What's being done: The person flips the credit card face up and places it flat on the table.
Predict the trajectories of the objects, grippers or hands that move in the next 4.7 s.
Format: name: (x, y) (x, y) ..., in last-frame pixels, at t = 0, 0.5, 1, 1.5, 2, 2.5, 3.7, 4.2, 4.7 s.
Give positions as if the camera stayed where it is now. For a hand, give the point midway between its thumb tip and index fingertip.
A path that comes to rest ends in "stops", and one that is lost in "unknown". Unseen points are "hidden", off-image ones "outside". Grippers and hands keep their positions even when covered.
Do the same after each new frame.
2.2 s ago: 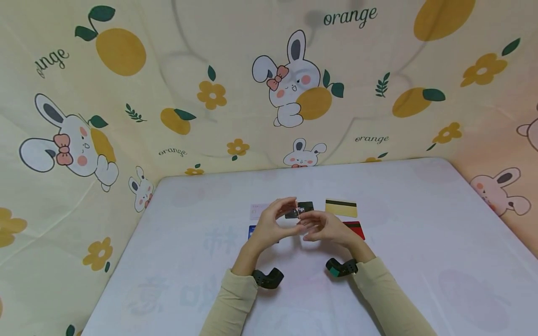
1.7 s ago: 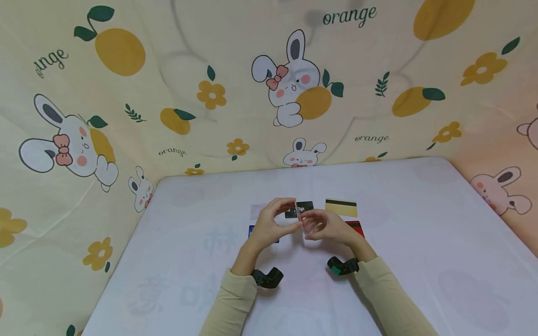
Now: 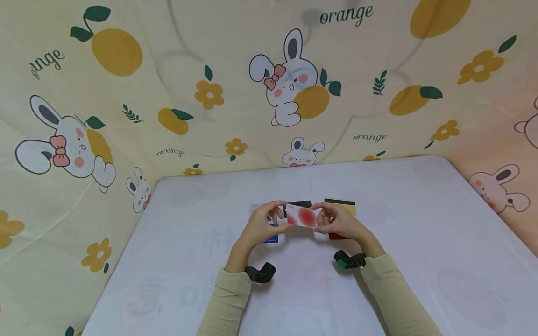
white card with red circles: (301, 216) (301, 217) (300, 219) (300, 222) (300, 224) (300, 227) stops
left hand: (294, 215) (293, 217) (293, 221) (293, 223) (293, 226) (292, 229) stops

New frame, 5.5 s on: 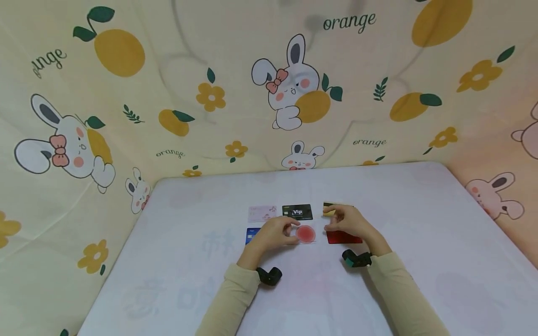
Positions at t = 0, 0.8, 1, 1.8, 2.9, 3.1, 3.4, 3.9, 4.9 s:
left hand: (305, 233) (318, 225) (319, 225) (319, 224) (318, 220) (318, 217) (320, 214) (329, 212) (337, 211)
right hand: (329, 219) (351, 211) (353, 211) (353, 211) (351, 211) (350, 212) (348, 213) stops

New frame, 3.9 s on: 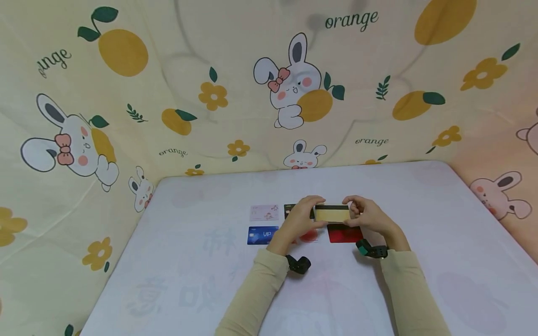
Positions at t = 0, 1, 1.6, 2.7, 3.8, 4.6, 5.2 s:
gold card: (332, 214) (332, 212) (331, 208) (333, 203) stops
left hand: (331, 212) (339, 210) (337, 207) (339, 202) (341, 200) (342, 197) (339, 194)
right hand: (349, 214) (346, 211) (347, 207) (341, 209) (333, 214) stops

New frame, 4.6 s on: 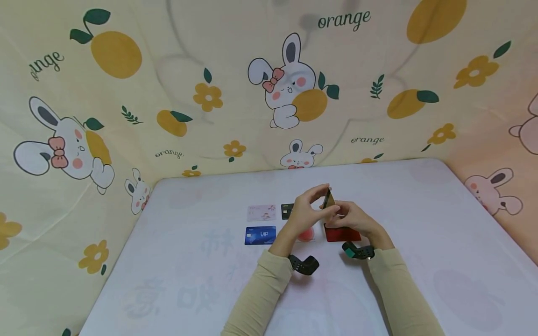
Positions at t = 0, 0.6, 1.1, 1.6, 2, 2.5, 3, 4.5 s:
left hand: (338, 195) (335, 193) (333, 194) (330, 194) (330, 193) (327, 195) (327, 197) (328, 204)
right hand: (329, 215) (331, 212) (334, 210) (340, 206) (344, 203) (346, 202) (348, 202) (353, 204)

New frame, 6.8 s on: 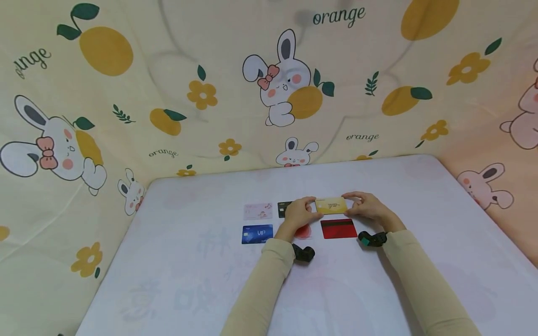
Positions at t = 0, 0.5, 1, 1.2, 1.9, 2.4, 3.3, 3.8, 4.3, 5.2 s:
left hand: (324, 206) (324, 206) (324, 206) (324, 206) (326, 208) (329, 212) (330, 222) (332, 227) stops
right hand: (349, 204) (348, 204) (348, 204) (348, 204) (349, 201) (351, 205) (356, 221) (357, 224) stops

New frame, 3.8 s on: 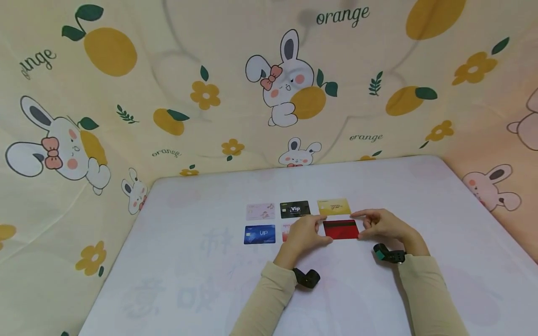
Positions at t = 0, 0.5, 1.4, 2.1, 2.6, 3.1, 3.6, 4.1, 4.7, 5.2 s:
red card with black stripe: (341, 230) (341, 230) (341, 229) (341, 230) (340, 229) (341, 228) (342, 225) (344, 221) stops

